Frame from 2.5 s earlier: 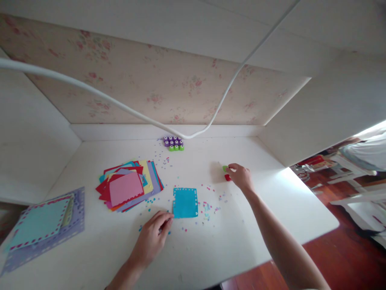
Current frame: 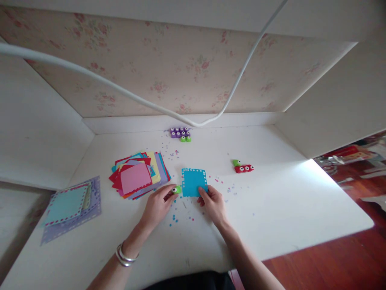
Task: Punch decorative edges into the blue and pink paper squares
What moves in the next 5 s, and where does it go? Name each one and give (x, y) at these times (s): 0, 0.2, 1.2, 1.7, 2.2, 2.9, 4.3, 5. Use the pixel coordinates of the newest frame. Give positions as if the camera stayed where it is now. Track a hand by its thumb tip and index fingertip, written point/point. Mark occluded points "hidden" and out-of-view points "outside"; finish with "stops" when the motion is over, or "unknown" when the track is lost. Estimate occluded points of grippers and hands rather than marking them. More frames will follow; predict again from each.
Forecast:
green paper punch: (177, 189) (177, 190) (179, 192) (179, 191) (180, 192) (180, 191) (209, 184) (243, 162)
left hand: (176, 195)/(177, 186) (177, 195)/(177, 187) (179, 196)/(181, 187) (180, 194)/(180, 183) (181, 187)/(182, 187) (181, 188)/(181, 190) (185, 205)/(185, 191) (175, 205)/(179, 201)
right hand: (201, 187)/(200, 197) (200, 187)/(199, 197) (196, 190)/(196, 198) (195, 190)/(195, 197) (195, 190)/(194, 197) (196, 189)/(196, 198) (215, 186)/(211, 181) (245, 161)/(244, 161)

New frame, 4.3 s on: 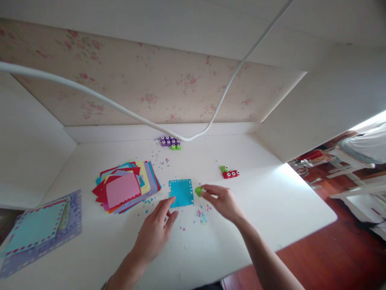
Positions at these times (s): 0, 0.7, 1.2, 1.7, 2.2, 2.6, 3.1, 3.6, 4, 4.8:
blue paper square: (181, 193) (181, 193) (181, 193) (180, 193) (197, 185) (192, 184) (190, 184) (188, 185) (186, 187) (185, 188)
green paper punch: (199, 191) (230, 168) stops
green paper punch: (173, 147) (173, 147) (173, 147) (173, 148) (170, 156) (168, 173) (173, 191) (173, 194) (175, 195) (176, 197)
left hand: (176, 214)/(176, 199) (166, 215)/(170, 210) (163, 179)/(165, 178) (171, 153)/(175, 147) (168, 158)/(171, 157) (168, 176)/(171, 173) (171, 195)/(173, 188) (172, 198)/(173, 190) (173, 198)/(175, 192) (175, 202)/(177, 194)
right hand: (205, 192)/(201, 188) (231, 167)/(231, 167) (218, 176)/(216, 175) (187, 201)/(189, 190) (198, 192)/(198, 199) (197, 189)/(198, 195) (196, 188)/(196, 196) (195, 189)/(195, 199) (194, 190)/(193, 199) (191, 190)/(190, 198)

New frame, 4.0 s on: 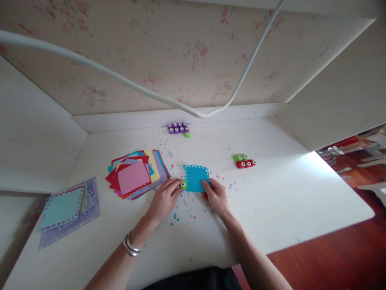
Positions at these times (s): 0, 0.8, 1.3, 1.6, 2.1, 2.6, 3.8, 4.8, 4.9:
green paper punch: (184, 185) (186, 187) (186, 187) (185, 187) (185, 187) (184, 187) (186, 189) (172, 191) (174, 194)
right hand: (204, 181)/(204, 189) (202, 180)/(200, 188) (202, 180)/(202, 189) (202, 181)/(201, 190) (202, 181)/(201, 189) (202, 181)/(201, 190) (202, 181)/(200, 190) (205, 182)/(207, 172) (203, 187)/(203, 176)

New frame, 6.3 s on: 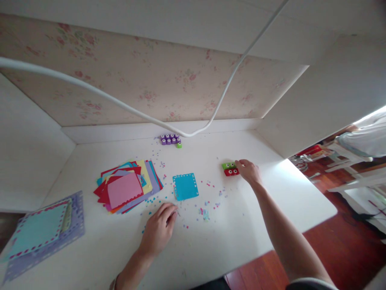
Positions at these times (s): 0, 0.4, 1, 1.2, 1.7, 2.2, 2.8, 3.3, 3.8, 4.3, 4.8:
blue paper square: (185, 187) (185, 187) (185, 187) (185, 187) (184, 187) (185, 188) (182, 185) (178, 188) stops
green paper punch: (179, 146) (179, 146) (176, 157) (171, 193) (170, 207) (169, 207) (166, 202) (167, 202) (169, 205) stops
left hand: (175, 213)/(179, 209) (173, 212)/(176, 206) (166, 209)/(169, 203) (163, 206)/(162, 196) (167, 210)/(171, 201) (169, 210)/(169, 202) (164, 206)/(164, 199) (165, 207)/(165, 200) (167, 209)/(170, 201) (169, 208)/(171, 200) (170, 201)/(170, 206)
right hand: (236, 162)/(237, 163) (195, 162)/(194, 160) (179, 159)/(174, 154) (175, 191)/(169, 178) (185, 188)/(187, 179) (189, 194)/(193, 195) (185, 191)/(188, 198) (183, 193)/(185, 200) stops

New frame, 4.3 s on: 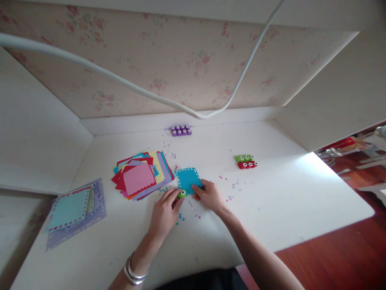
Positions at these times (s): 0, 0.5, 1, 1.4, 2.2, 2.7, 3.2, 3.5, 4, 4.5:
green paper punch: (182, 194) (182, 194) (183, 192) (179, 195) (170, 195) (190, 203) (232, 173) (261, 157) (256, 157) (254, 158)
left hand: (182, 198)/(183, 190) (183, 191)/(183, 196) (182, 190)/(181, 195) (176, 192)/(177, 195) (172, 200)/(172, 194) (191, 208)/(191, 200) (185, 202)/(188, 198) stops
right hand: (194, 186)/(196, 193) (194, 186)/(196, 193) (194, 186)/(196, 193) (196, 186)/(197, 192) (202, 183)/(203, 176) (191, 206)/(183, 199) (236, 174)/(233, 171) (263, 155)/(265, 155) (258, 154)/(258, 155) (215, 148)/(208, 145)

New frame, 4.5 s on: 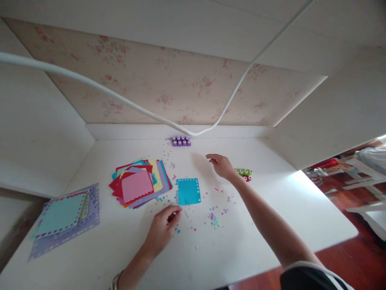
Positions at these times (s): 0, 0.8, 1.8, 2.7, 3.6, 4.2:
purple paper punch: (189, 143) (191, 147) (175, 207) stops
left hand: (181, 213)/(184, 211) (181, 214)/(184, 215) (173, 211)/(174, 198) (175, 211)/(176, 202) stops
right hand: (213, 161)/(206, 157) (190, 148)/(189, 147) (175, 202)/(172, 198) (198, 186)/(199, 191) (194, 191)/(195, 197) (192, 192)/(191, 197)

